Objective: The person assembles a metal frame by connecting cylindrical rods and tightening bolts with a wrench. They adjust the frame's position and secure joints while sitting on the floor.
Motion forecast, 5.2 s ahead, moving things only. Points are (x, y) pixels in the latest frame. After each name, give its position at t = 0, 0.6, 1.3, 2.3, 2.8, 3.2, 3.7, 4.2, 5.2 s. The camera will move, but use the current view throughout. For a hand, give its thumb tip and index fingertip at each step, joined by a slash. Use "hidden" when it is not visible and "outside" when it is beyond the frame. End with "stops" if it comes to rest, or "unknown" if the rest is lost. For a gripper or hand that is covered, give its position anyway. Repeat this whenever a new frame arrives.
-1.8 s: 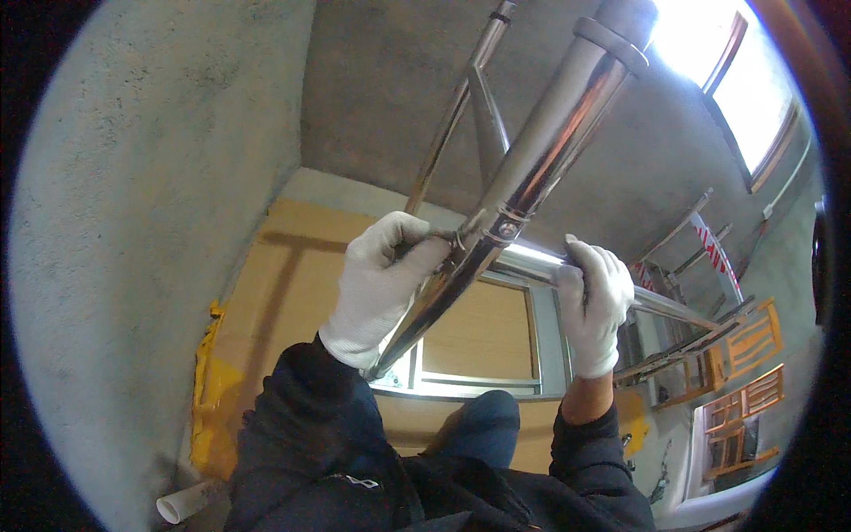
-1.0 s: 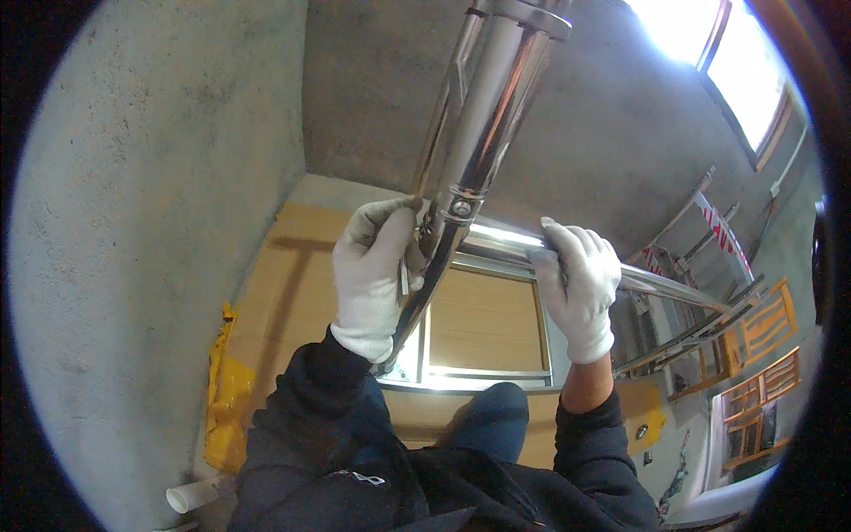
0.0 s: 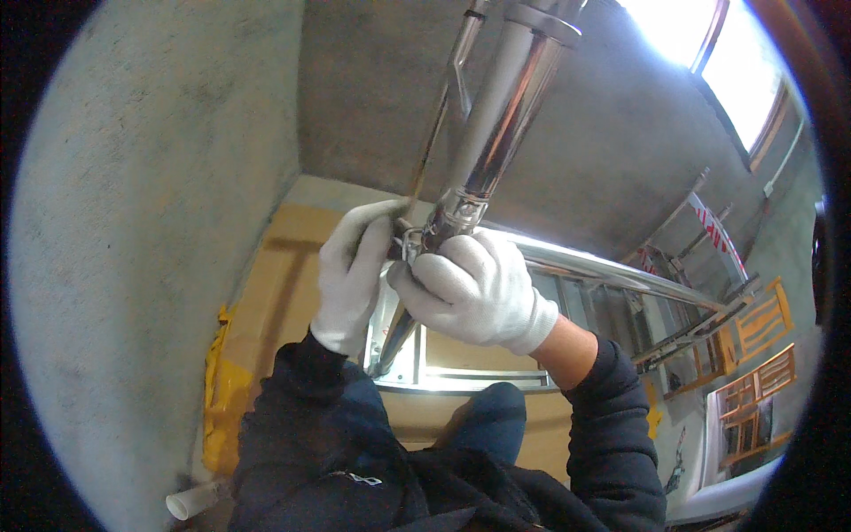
small silver hex key: (402, 246) hidden hidden (405, 229) (410, 233) (419, 232) (410, 232) (420, 228) (427, 226)
steel bolt with curved washer: (414, 239) (426, 233) hidden (421, 236) (419, 237) (425, 232) (427, 238) (433, 235) (438, 231)
left hand: (391, 225)/(394, 206) (398, 274)/(411, 247) (401, 252)/(417, 234) (430, 193)/(423, 206) (396, 230)/(409, 212) (405, 242)/(414, 222) (408, 244)/(404, 235) (406, 226)/(409, 228) (418, 234)/(424, 221)
right hand: (431, 298)/(417, 286) (475, 302)/(468, 272) (542, 279)/(567, 245) (543, 284)/(571, 247) (542, 285)/(570, 246) (543, 283)/(570, 245) (550, 279)/(572, 243) stops

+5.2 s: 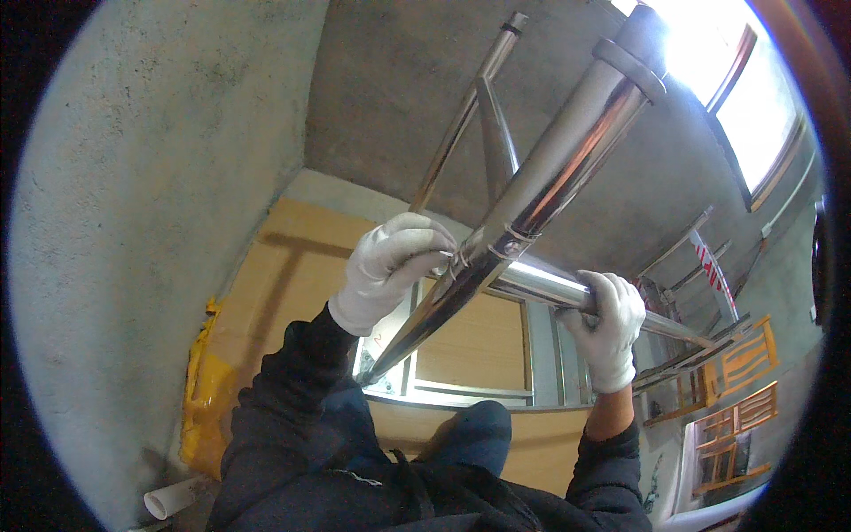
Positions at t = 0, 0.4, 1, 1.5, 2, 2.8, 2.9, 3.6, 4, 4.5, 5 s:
small silver hex key: (445, 255) (442, 260) (449, 255) (454, 253) (447, 261) (435, 276) (435, 276) (450, 211) (444, 236) (431, 262) (417, 287)
steel bolt with curved washer: (456, 262) (455, 262) (458, 259) (459, 257) (459, 258) (478, 263) (479, 262) (462, 272) (461, 269) (465, 263) (464, 260)
left hand: (434, 261)/(443, 250) (433, 264)/(443, 251) (437, 260)/(447, 244) (438, 261)/(452, 241) (448, 257)/(446, 259) (426, 260)/(448, 239) (428, 262)/(448, 239) (441, 222)/(449, 209) (431, 248)/(439, 230) (430, 255)/(441, 237) (433, 254)/(435, 245)

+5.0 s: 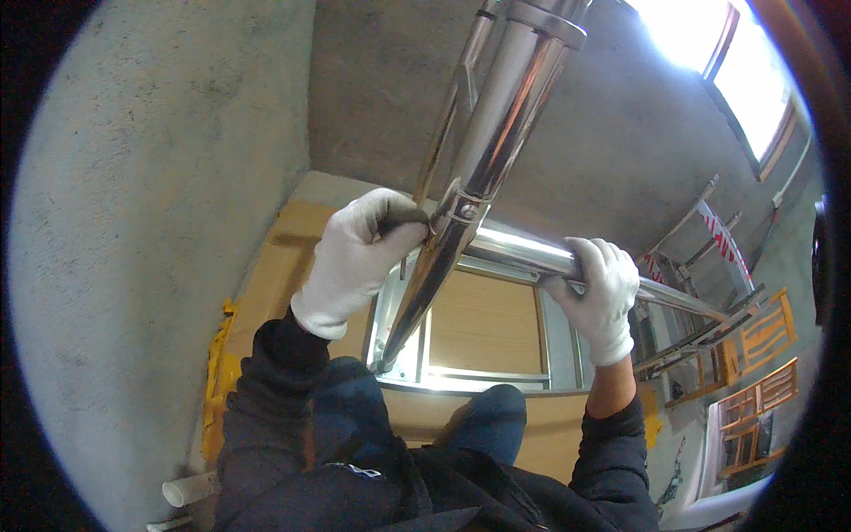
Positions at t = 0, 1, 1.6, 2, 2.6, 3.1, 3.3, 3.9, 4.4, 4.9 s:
small silver hex key: (403, 263) (412, 254) (423, 224) (419, 223) (414, 221) (426, 194) (386, 187) (481, 333) (506, 314) (427, 293)
left hand: (415, 230)/(416, 222) (396, 227)/(423, 214) (405, 226)/(415, 210) (405, 253)/(423, 220) (404, 225)/(409, 210) (407, 208)/(415, 210) (385, 208)/(397, 207) (452, 335)/(454, 316) (425, 232)/(428, 214) (414, 299)/(436, 297)
right hand: (547, 280)/(575, 247) (547, 282)/(573, 242) (432, 276)/(418, 249) (438, 276)/(422, 250) (551, 261)/(573, 224) (565, 267)/(578, 239) (565, 270)/(577, 242) (465, 342)/(465, 309) (494, 320)/(496, 299) (444, 341)/(425, 330)

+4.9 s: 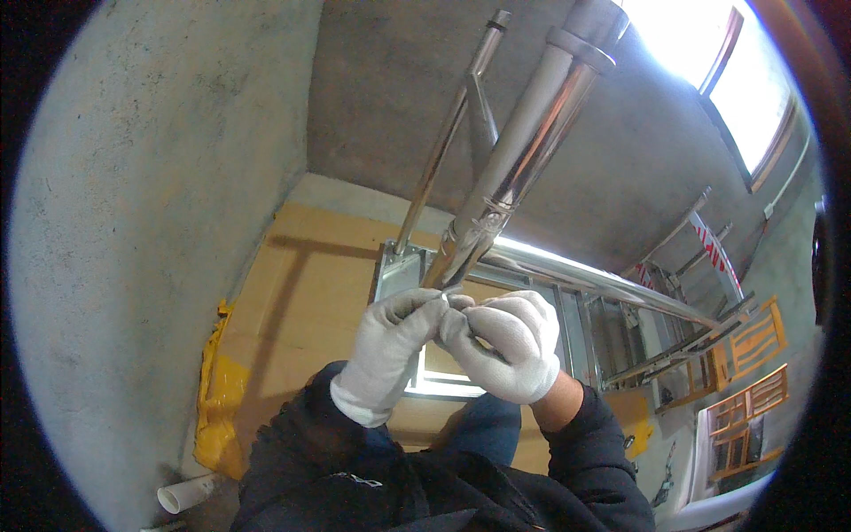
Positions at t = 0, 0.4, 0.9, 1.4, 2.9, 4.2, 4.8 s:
small silver hex key: (445, 299) (415, 234) (441, 237) (448, 227) (429, 262) (430, 235) (431, 236)
left hand: (434, 305)/(453, 302) (403, 248)/(409, 234) (424, 245)/(432, 230) (432, 234)/(441, 214) (410, 238)/(436, 216) (421, 215)/(427, 202) (421, 222)/(428, 236)
right hand: (460, 345)/(445, 334) (540, 276)/(559, 235) (564, 272)/(570, 237) (565, 271)/(568, 239) (541, 275)/(550, 242) stops

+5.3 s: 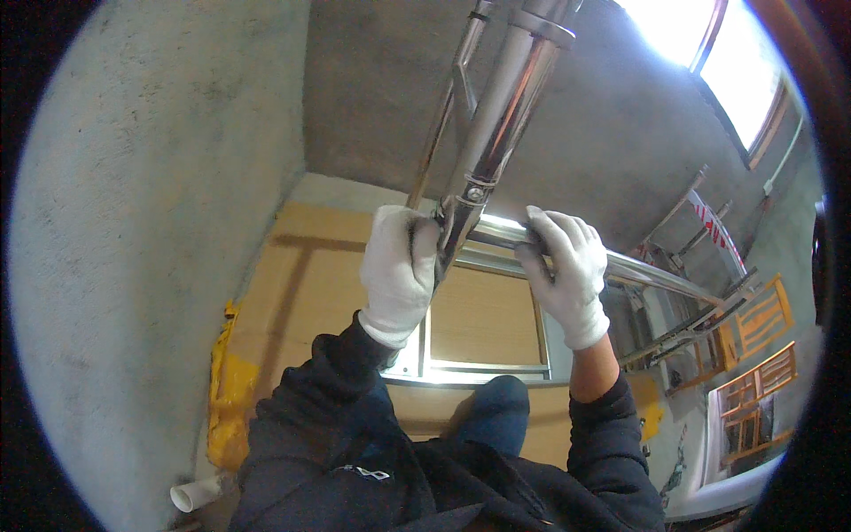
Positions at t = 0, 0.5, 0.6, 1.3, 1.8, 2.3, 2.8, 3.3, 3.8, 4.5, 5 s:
small silver hex key: (431, 230) (435, 240) (433, 243) (504, 307) (532, 283) (563, 277) (565, 277) (567, 277) (568, 277) (566, 277) hidden
steel bolt with curved washer: (440, 217) (439, 222) (436, 223) (427, 220) (415, 226) (412, 227) (412, 223) (415, 223) (419, 218) (411, 222) (412, 212)
left hand: (428, 222)/(421, 225) (426, 245)/(417, 248) (430, 254)/(420, 258) (418, 223)/(422, 210) (412, 218)/(418, 217) (409, 215)/(414, 220) (402, 212)/(412, 211) (406, 212)/(415, 207) (415, 211)/(423, 201) (407, 206)/(414, 210) (411, 206)/(418, 205)
right hand: (527, 248)/(535, 212) (435, 296)/(444, 271) (428, 299)/(438, 275) (485, 322)/(485, 310) (528, 291)/(514, 280) (580, 259)/(557, 243) (576, 259)/(556, 270) (578, 255)/(558, 269) (585, 251)/(554, 233) (579, 250)/(551, 234) (575, 248)/(558, 267)

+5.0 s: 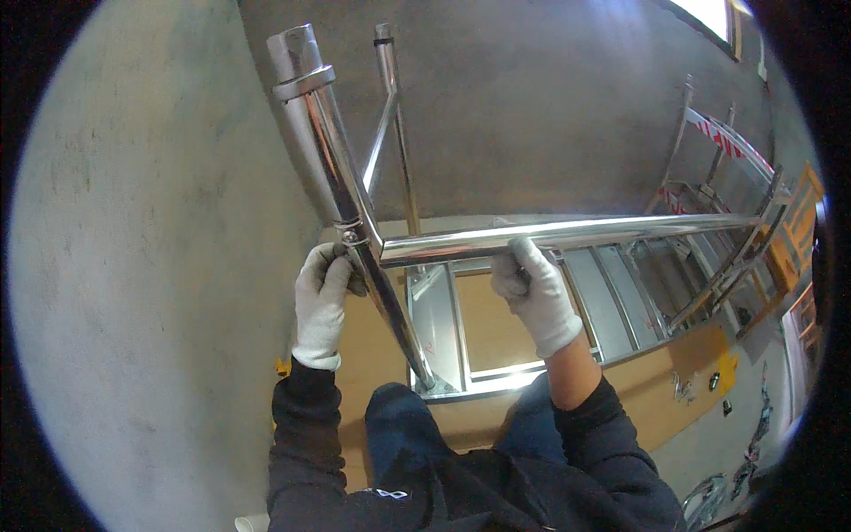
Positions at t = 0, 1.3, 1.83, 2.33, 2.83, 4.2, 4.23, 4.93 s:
small silver hex key: hidden hidden hidden hidden (520, 281) (544, 272) (546, 271) (536, 285)
steel bolt with curved washer: (348, 261) hidden (363, 267) (344, 278) (328, 287) (321, 361) (325, 371) (334, 415)
left hand: (341, 257)/(351, 253) (324, 256)/(340, 255) (328, 263)/(337, 257) (324, 255)/(345, 263) (303, 271)/(315, 269) (318, 365)/(321, 363) (321, 374)/(324, 372) (306, 312)/(302, 300)
right hand: (521, 237)/(511, 263) (520, 241)/(505, 258) (519, 242)/(488, 235) (521, 243)/(491, 238) (522, 251)/(516, 290) (556, 246)/(527, 255) (559, 244)/(529, 252) (546, 264)/(510, 262)

